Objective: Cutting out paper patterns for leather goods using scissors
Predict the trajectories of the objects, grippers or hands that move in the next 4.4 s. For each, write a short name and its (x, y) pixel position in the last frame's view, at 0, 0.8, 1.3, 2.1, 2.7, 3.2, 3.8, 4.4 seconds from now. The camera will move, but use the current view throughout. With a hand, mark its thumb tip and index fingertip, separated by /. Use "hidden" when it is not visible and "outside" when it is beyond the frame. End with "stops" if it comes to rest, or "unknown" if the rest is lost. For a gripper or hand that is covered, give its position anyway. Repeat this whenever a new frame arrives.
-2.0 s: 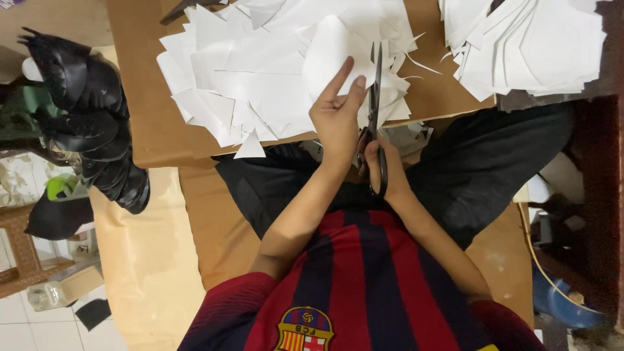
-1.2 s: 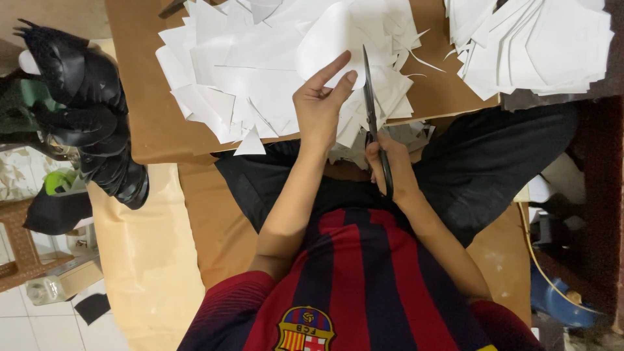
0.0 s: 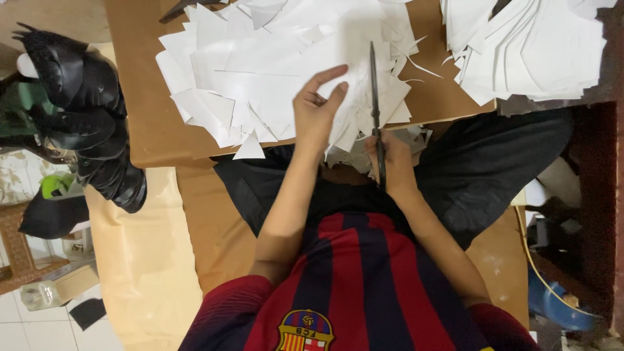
black scissors: (376, 122) (367, 137) (369, 138) (372, 134) (378, 132) (378, 130) (375, 137) (375, 128)
white paper pattern piece: (351, 49) (354, 65) (354, 67) (350, 81) (350, 83) (352, 83) (349, 92) (359, 110)
left hand: (344, 89)/(343, 71) (345, 104)/(341, 55) (348, 106)/(343, 57) (343, 98)/(334, 67) (347, 99)/(339, 77) (350, 99)/(342, 79) (344, 81)/(338, 82) (351, 93)/(349, 92)
right hand: (369, 144)/(369, 146) (374, 161)/(358, 159) (375, 162)/(365, 159) (391, 158)/(365, 169) (391, 162)/(372, 166) (379, 158)/(369, 167) (384, 166)/(379, 176) (386, 155)/(367, 165)

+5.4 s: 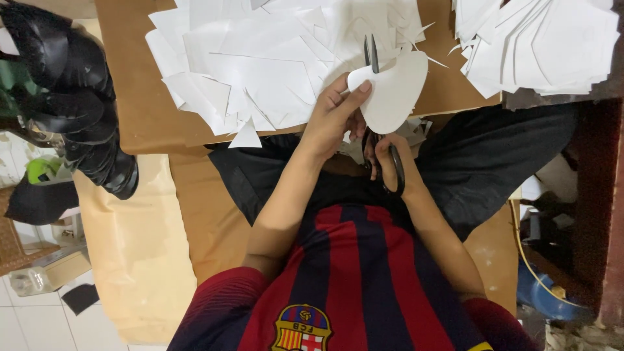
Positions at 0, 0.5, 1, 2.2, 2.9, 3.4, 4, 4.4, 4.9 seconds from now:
black scissors: (377, 119) (419, 79) (421, 68) (398, 70) (414, 74) (404, 108) (402, 111) stops
white paper pattern piece: (392, 93) (373, 72) (370, 16) hidden hidden hidden hidden hidden hidden
white paper pattern piece: (265, 83) (265, 83) (265, 83) (279, 77) (362, 101) (349, 105) (370, 113) (369, 112) (350, 104)
left hand: (367, 84)/(370, 88) (346, 80)/(351, 76) (369, 40)/(367, 43) (302, 78)/(278, 50) (331, 73)/(328, 72) (341, 90)/(337, 69) (363, 102)/(356, 82) (363, 104)/(358, 82) (346, 98)/(345, 75)
right hand: (380, 134)/(370, 156) (368, 102)/(392, 103) (395, 79)/(404, 88) (383, 92)/(396, 96) (367, 101)/(390, 93) (405, 159)/(372, 134) (402, 142)/(382, 99) (398, 146)/(378, 152) (404, 143)/(389, 160)

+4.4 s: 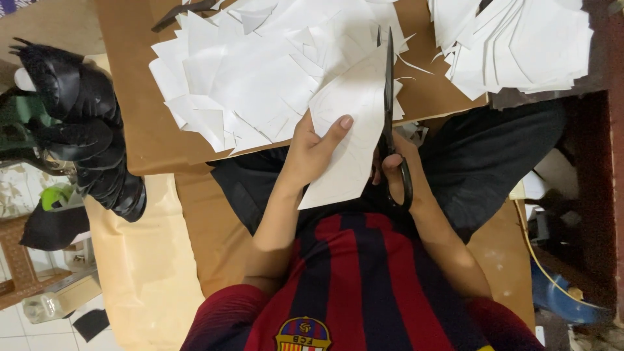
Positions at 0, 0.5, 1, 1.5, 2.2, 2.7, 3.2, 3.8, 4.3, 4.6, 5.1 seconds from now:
black scissors: (388, 125) (390, 128) (370, 137) (372, 131) (368, 139) (368, 138) (368, 138) (374, 133) stops
white paper pattern piece: (349, 129) (332, 123) (317, 95) (310, 106) (310, 71) (312, 68) (313, 71) (327, 89) (323, 86) (320, 81) (323, 73)
left hand: (350, 120)/(345, 100) (335, 116)/(333, 94) (344, 76)/(342, 84) (349, 85)/(351, 83) (333, 89)/(321, 72) (343, 89)/(327, 70) (342, 93)/(328, 74) (350, 106)/(338, 91) (342, 98)/(335, 80) (354, 103)/(337, 86) (339, 95)/(325, 78)
right hand: (384, 157)/(370, 165) (392, 154)/(382, 171) (374, 157)/(360, 178) (368, 151)/(360, 143) (365, 161)/(367, 181) (368, 153)/(359, 167) (361, 159)/(367, 181) (367, 150)/(373, 137) (369, 153)/(371, 177) (372, 149)/(361, 149) (367, 163)/(363, 179)

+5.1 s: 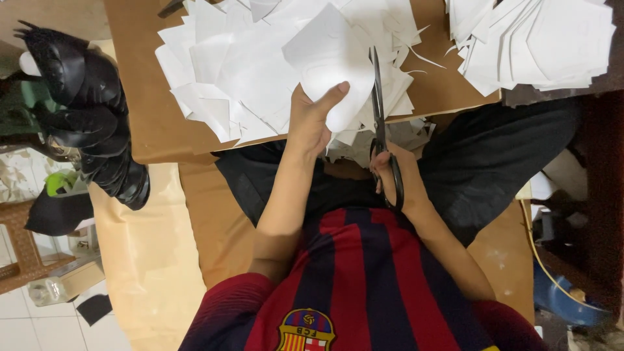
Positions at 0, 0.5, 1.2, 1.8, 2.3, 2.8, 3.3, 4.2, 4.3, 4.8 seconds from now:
white paper pattern piece: (331, 63) (341, 58) (351, 58) (360, 59) (358, 63) (361, 66) (365, 69) (351, 95) (349, 99) (343, 106)
left hand: (347, 87)/(333, 69) (350, 87)/(341, 71) (359, 98)/(342, 47) (350, 85)/(336, 30) (355, 95)/(342, 45) (350, 95)/(343, 40) (354, 103)/(350, 43) (355, 63)/(353, 85) (356, 72)/(358, 81) (357, 79)/(354, 89)
right hand: (374, 158)/(369, 174) (379, 160)/(366, 158) (382, 158)/(364, 162) (378, 163)/(371, 173) (375, 161)/(363, 159) (373, 160)/(374, 177) (368, 160)/(369, 170) (371, 152)/(371, 169) (372, 151)/(369, 164) (379, 146)/(371, 162)

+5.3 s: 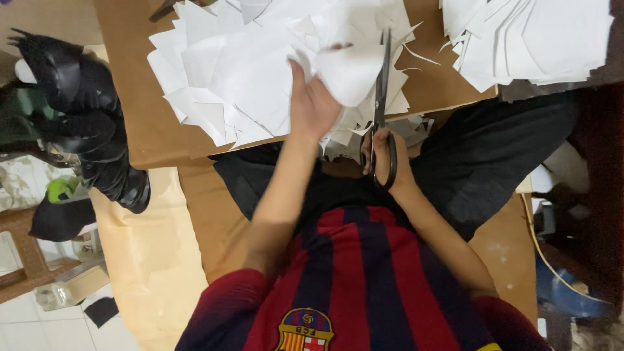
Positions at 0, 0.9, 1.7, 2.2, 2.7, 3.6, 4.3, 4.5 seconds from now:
black scissors: (380, 112) (375, 107) (367, 111) (362, 113) (368, 109) (362, 125) stops
white paper pattern piece: (349, 73) (333, 63) (319, 46) (315, 44) (322, 50) (348, 53) stops
left hand: (285, 60)/(338, 47) (343, 76)/(333, 64) (330, 59)/(327, 55) (326, 63)/(324, 57) (322, 70)/(316, 58) (340, 92)/(335, 46) (345, 96)/(339, 50) (344, 97)/(338, 50)
right hand: (378, 133)/(368, 148) (377, 129)/(369, 144) (365, 135)/(368, 153) (359, 146)/(360, 148) (362, 134)/(362, 143) (373, 152)/(355, 153) (384, 155)/(357, 157) (383, 156)/(358, 158)

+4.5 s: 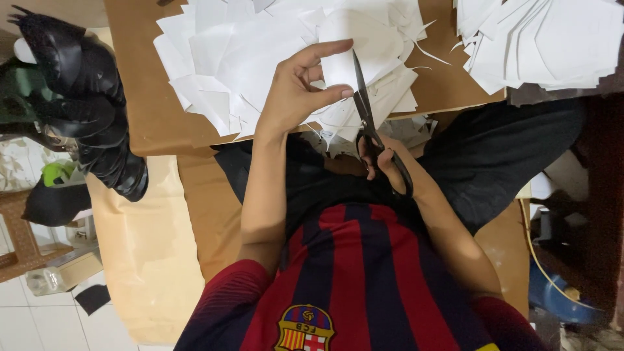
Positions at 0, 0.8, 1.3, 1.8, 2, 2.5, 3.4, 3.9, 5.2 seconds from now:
black scissors: (370, 125) (374, 124) (377, 121) (379, 120) (378, 120) (374, 128) (378, 118) (403, 100) (406, 101)
white paper pattern piece: (359, 53) (348, 63) (350, 67) (353, 71) (353, 70) (350, 93) (382, 97) (363, 51) hidden
left hand: (351, 95)/(347, 46) (342, 82)/(335, 48) (349, 89)/(338, 53) (352, 86)/(344, 57) (352, 86)/(342, 56) (346, 73)/(342, 66) (361, 84)/(357, 86) (351, 71)/(353, 61) (343, 85)/(348, 64)
right hand: (388, 156)/(361, 156) (395, 156)/(369, 168) (399, 154)/(365, 163) (384, 157)/(371, 161) (381, 158)/(371, 162) (384, 158)/(369, 165) (381, 136)/(367, 155) (406, 111)/(387, 140) (403, 114)/(392, 137)

